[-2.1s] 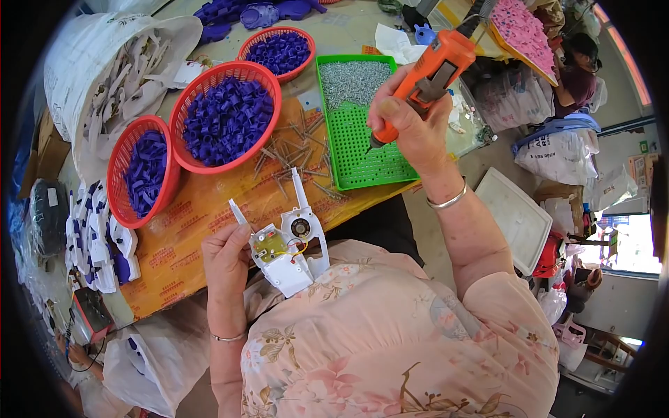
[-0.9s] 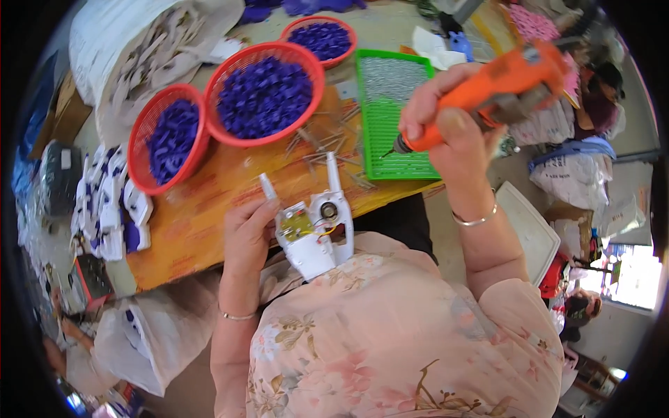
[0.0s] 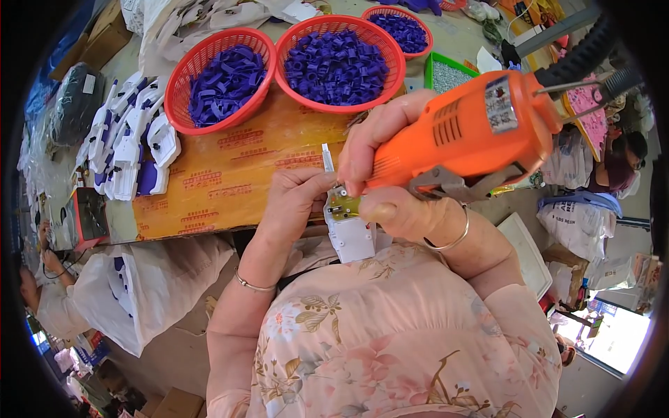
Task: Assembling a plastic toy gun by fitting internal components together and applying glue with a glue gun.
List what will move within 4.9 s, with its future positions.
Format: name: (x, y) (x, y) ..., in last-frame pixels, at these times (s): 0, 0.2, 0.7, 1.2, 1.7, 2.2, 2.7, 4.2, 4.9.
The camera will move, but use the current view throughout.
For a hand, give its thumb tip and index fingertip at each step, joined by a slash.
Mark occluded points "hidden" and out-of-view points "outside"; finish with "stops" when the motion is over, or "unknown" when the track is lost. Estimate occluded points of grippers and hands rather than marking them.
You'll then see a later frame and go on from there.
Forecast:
orange electric screwdriver: (460, 134) (452, 133) (431, 147) (466, 135) (454, 130) (450, 131) (453, 132) (450, 124) (479, 119)
white toy casing half with speaker: hidden hidden hidden (377, 200) hidden hidden hidden (382, 223) (384, 203)
right hand: (358, 214)/(387, 127) (353, 211)/(381, 128) (337, 211)/(343, 173) (364, 226)/(381, 129) (363, 211)/(380, 119) (347, 224)/(372, 129) (356, 220)/(376, 131) (350, 202)/(375, 126) (386, 198)/(390, 130)

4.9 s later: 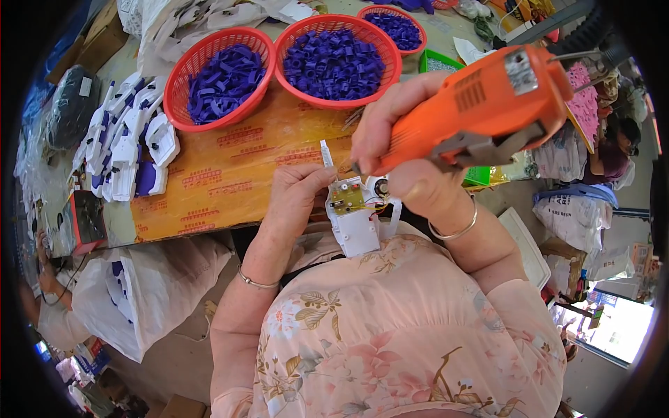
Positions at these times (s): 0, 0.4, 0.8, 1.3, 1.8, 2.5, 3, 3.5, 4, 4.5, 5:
orange electric screwdriver: (476, 110) (464, 52) (472, 17) stops
white toy casing half with speaker: (385, 196) (384, 194) (397, 141) (399, 145) (386, 141) (372, 138) (372, 137) (374, 138) (359, 137) (354, 139) (354, 139)
right hand: (395, 179)/(393, 119) (442, 116)/(482, 75) (351, 185)/(352, 181) (342, 189)/(347, 185) (344, 190)/(347, 185) (344, 188)/(346, 180) (347, 191)/(350, 186) (344, 189)/(349, 184) (344, 191)/(349, 180) (351, 188)/(355, 181) (345, 190)/(350, 183)

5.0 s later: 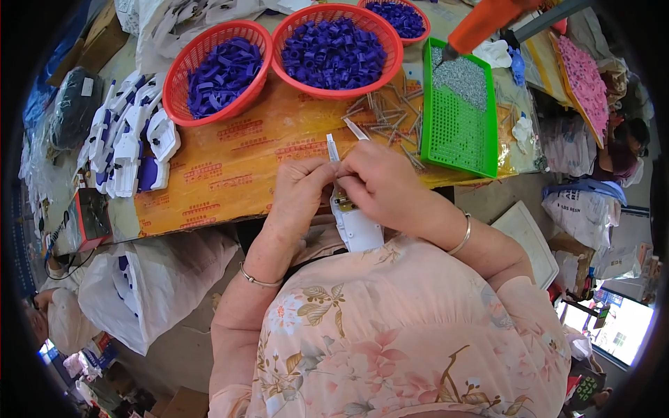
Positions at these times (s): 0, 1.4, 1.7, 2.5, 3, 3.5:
white toy casing half with speaker: (355, 130) (382, 177) (381, 177) (355, 130) stops
right hand: (347, 183)/(351, 175) (412, 134)/(428, 100) (519, 45)/(547, 28) (342, 186)/(349, 178) (349, 176)/(354, 171) (354, 177)/(356, 172)

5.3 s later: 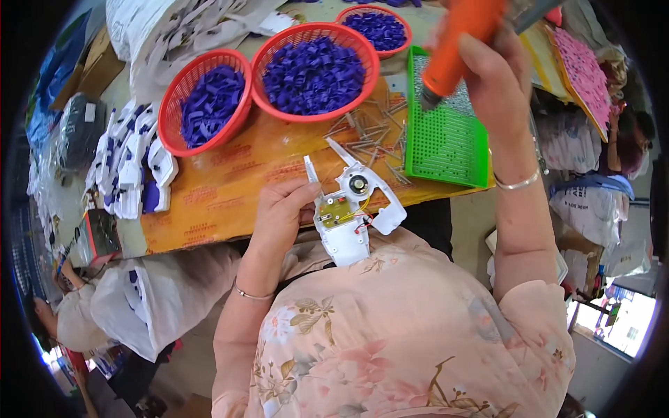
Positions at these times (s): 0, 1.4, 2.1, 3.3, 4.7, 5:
orange electric screwdriver: (462, 37) (520, 109) (518, 114) (374, 143) (407, 105) outside
white toy casing half with speaker: (366, 192) (358, 194) (358, 194) (330, 146) (368, 191) (362, 189)
left hand: (311, 187)/(320, 194) (305, 187)/(314, 195) (305, 186)/(315, 194) (319, 183)/(330, 190) (317, 185)/(329, 194) (332, 227)/(337, 186)
right hand: (460, 43)/outside (470, 107)/(484, 110) (470, 109)/(484, 112) (308, 231)/(326, 142) (364, 190)/(352, 93) (449, 125)/(479, 81)

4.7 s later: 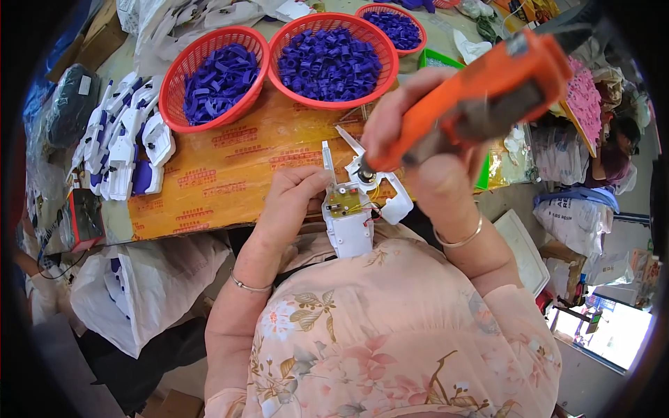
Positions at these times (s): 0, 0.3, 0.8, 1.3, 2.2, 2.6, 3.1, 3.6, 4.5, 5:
orange electric screwdriver: (470, 102) outside stops
white toy casing half with circuit board: (347, 217) (346, 214) (303, 211) (298, 203) (307, 208) (318, 215) (320, 217) (323, 222) (295, 214) (295, 205)
white toy casing half with speaker: (378, 186) (374, 183) (332, 187) (337, 185) (345, 187) (357, 202) (361, 206) (363, 209) (329, 191) (333, 173)
small purple plastic knob: hidden hidden hidden hidden hidden (337, 176) (337, 180) (339, 188) (301, 166) (297, 160)
left hand: (327, 175)/(337, 185) (341, 219)/(348, 178) (295, 207)/(300, 175) (292, 189)/(305, 165) (303, 199)/(314, 167) (317, 207)/(329, 172) (322, 209)/(336, 180) (323, 213)/(338, 185) (277, 202)/(295, 162) (296, 208)/(293, 161)
right hand: (427, 175)/(398, 83) (475, 128)/(501, 92) (358, 179)/(359, 167) (323, 74)/(308, 64) (343, 150)/(329, 148) (343, 176)/(332, 172) (345, 182)/(332, 174) (343, 186)/(341, 174) (335, 195)/(321, 191) (341, 190)/(317, 167)

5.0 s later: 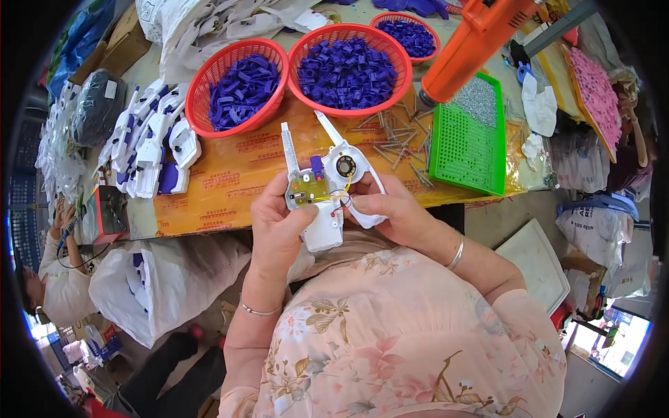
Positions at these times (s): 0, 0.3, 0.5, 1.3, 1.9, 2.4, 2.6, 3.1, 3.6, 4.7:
white toy casing half with circuit board: (314, 207) (310, 212) (312, 211) (326, 210) (319, 200) (309, 195) (307, 194) (319, 187) (330, 186) (335, 189)
white toy casing half with speaker: (351, 178) (355, 191) (368, 183) (365, 178) (349, 178) (331, 186) (327, 187) (340, 177) (351, 173) (354, 182)
small purple plastic knob: (317, 165) (315, 172) (312, 170) (321, 173) (302, 163) (304, 156) (302, 157) (317, 152) (325, 149) (331, 157)
left hand: (315, 210)/(313, 166) (312, 215)/(309, 171) (315, 213)/(309, 172) (332, 202)/(327, 176) (317, 190)/(309, 167) (320, 182)/(312, 160) (319, 181)/(311, 160) (328, 202)/(324, 156) (331, 213)/(331, 162) (330, 192)/(329, 183)
right hand: (358, 193)/(337, 172) (366, 199)/(339, 182) (364, 219)/(346, 180) (356, 218)/(342, 163) (350, 240)/(334, 167) (326, 225)/(334, 162) (326, 225)/(332, 163) (334, 210)/(340, 161) (345, 207)/(347, 157) (351, 213)/(360, 158)

